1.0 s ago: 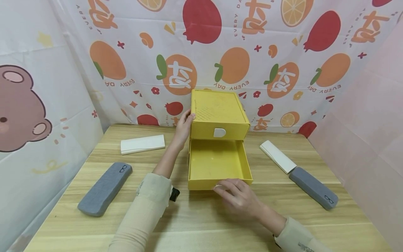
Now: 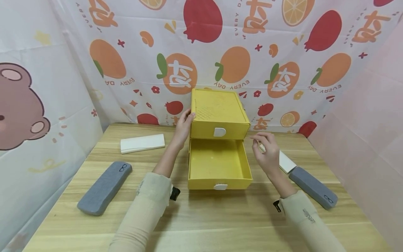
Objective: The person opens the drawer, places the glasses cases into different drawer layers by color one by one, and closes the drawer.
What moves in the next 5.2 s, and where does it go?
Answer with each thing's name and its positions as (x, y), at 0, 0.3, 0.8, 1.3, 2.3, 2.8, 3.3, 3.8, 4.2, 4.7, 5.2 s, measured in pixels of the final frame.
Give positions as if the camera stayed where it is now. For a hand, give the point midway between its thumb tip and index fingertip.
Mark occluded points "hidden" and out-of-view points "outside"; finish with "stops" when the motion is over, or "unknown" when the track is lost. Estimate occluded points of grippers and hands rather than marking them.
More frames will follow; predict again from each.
white glasses case: (281, 159) (281, 159) (276, 155) (275, 154) (275, 155) (271, 154) (266, 153) (266, 151) (270, 151) (267, 151) (257, 155)
right hand: (243, 138) (248, 136) (258, 142) (263, 152) (262, 151) (256, 150) (252, 151) (253, 149) (256, 150) (252, 151) (242, 155)

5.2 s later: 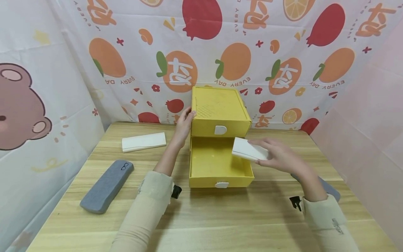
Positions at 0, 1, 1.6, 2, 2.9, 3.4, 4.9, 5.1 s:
white glasses case: (258, 153) (222, 153) (219, 152) (219, 150) (218, 147) stops
left hand: (182, 108) (182, 108) (182, 108) (182, 108) (182, 108) (182, 108) (163, 123) (157, 132)
right hand: (243, 154) (204, 156) (201, 154) (202, 152) (202, 148) (225, 119) (236, 111) (235, 111)

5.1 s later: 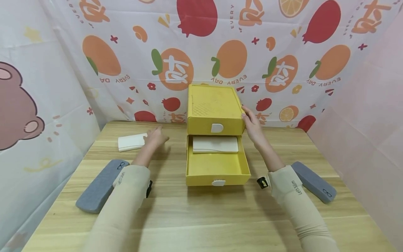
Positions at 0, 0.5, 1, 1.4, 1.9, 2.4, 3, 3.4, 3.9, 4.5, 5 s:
white glasses case: (139, 141) (141, 141) (144, 144) (148, 145) (153, 148) (157, 151) (158, 152) (159, 152) (159, 154) (157, 153) (160, 150)
left hand: (153, 131) (138, 137) (141, 138) (145, 139) (150, 147) (154, 151) (154, 152) (155, 151) (155, 152) (152, 152) (156, 148)

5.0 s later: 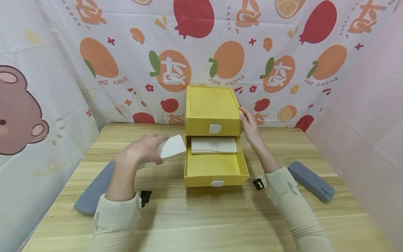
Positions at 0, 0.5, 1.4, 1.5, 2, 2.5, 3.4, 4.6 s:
white glasses case: (157, 152) (174, 152) (210, 156) (212, 156) (215, 160) (215, 163) stops
left hand: (155, 150) (172, 151) (210, 156) (211, 157) (213, 161) (213, 163) (212, 162) (177, 105)

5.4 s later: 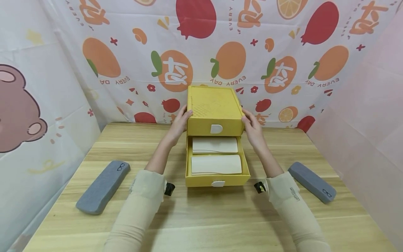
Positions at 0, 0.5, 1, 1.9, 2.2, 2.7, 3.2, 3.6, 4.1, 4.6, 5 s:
yellow drawer with white handle: (218, 177) (218, 177) (218, 177) (218, 177) (218, 177) (218, 176) (218, 175) (219, 172) (217, 166) (216, 161) (216, 157)
right hand: (232, 112) (231, 128) (216, 158) (202, 190) (204, 190) (205, 189) (206, 186) (206, 182) (204, 177) (203, 171) (203, 166)

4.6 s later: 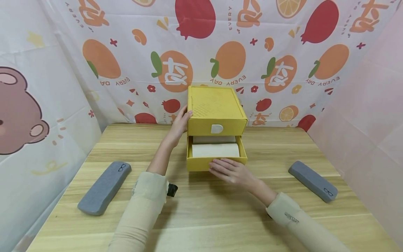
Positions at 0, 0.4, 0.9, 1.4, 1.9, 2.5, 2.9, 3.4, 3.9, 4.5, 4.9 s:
yellow drawer with white handle: (217, 161) (216, 157) (216, 151) (215, 146) (214, 143) stops
right hand: (204, 171) (204, 166) (203, 159) (201, 154) (201, 150) (200, 148) (200, 149) (200, 150) (198, 160) (201, 156) (202, 154)

